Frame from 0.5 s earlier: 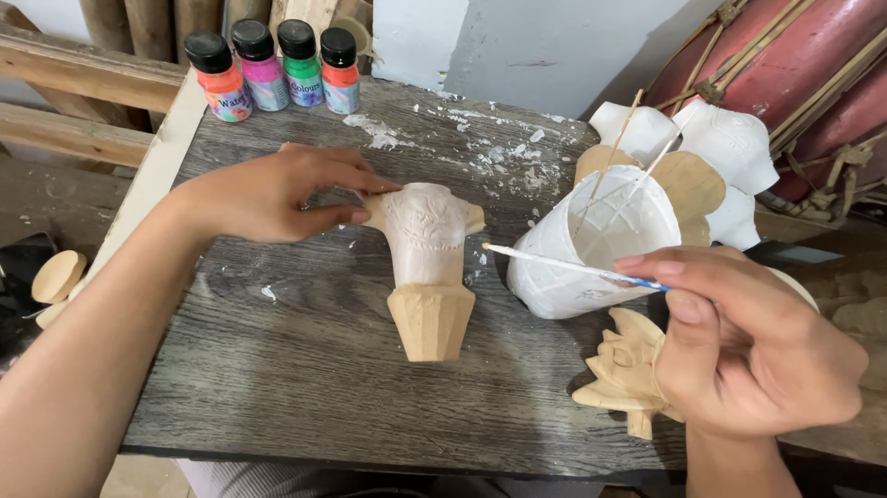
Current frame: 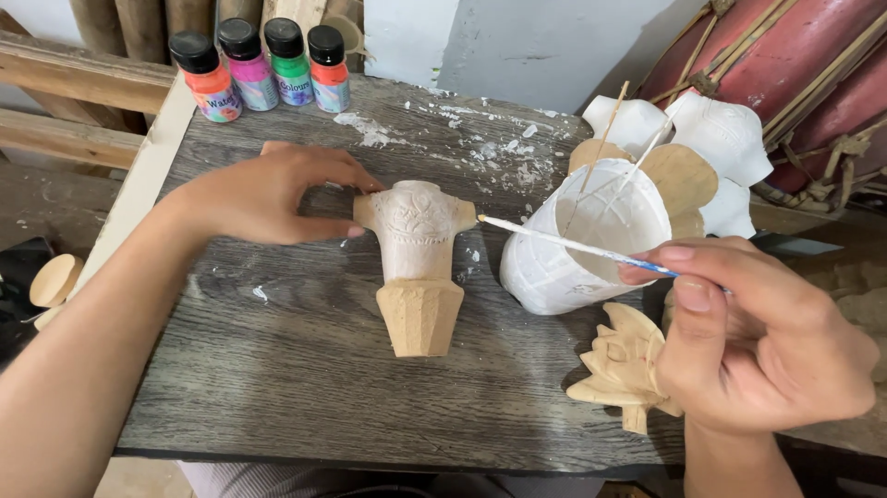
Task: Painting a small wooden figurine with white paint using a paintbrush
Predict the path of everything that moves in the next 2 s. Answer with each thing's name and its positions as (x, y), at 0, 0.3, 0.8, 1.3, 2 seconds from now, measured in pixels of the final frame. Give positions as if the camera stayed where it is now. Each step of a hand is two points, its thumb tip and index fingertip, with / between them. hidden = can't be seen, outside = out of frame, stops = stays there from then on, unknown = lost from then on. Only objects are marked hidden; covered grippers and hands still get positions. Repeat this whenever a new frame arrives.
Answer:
thin blue and white paintbrush: (596, 252) (673, 233) (731, 199) (637, 234) (605, 230)
left hand: (356, 233)/(377, 194) (366, 236)/(378, 202) (374, 226)/(401, 186) (389, 215)/(413, 192) (389, 225)/(416, 192)
right hand: (693, 275)/(676, 251) (824, 254)/(795, 247) outside/(867, 195) (672, 207)/(666, 203) (627, 210)/(628, 202)

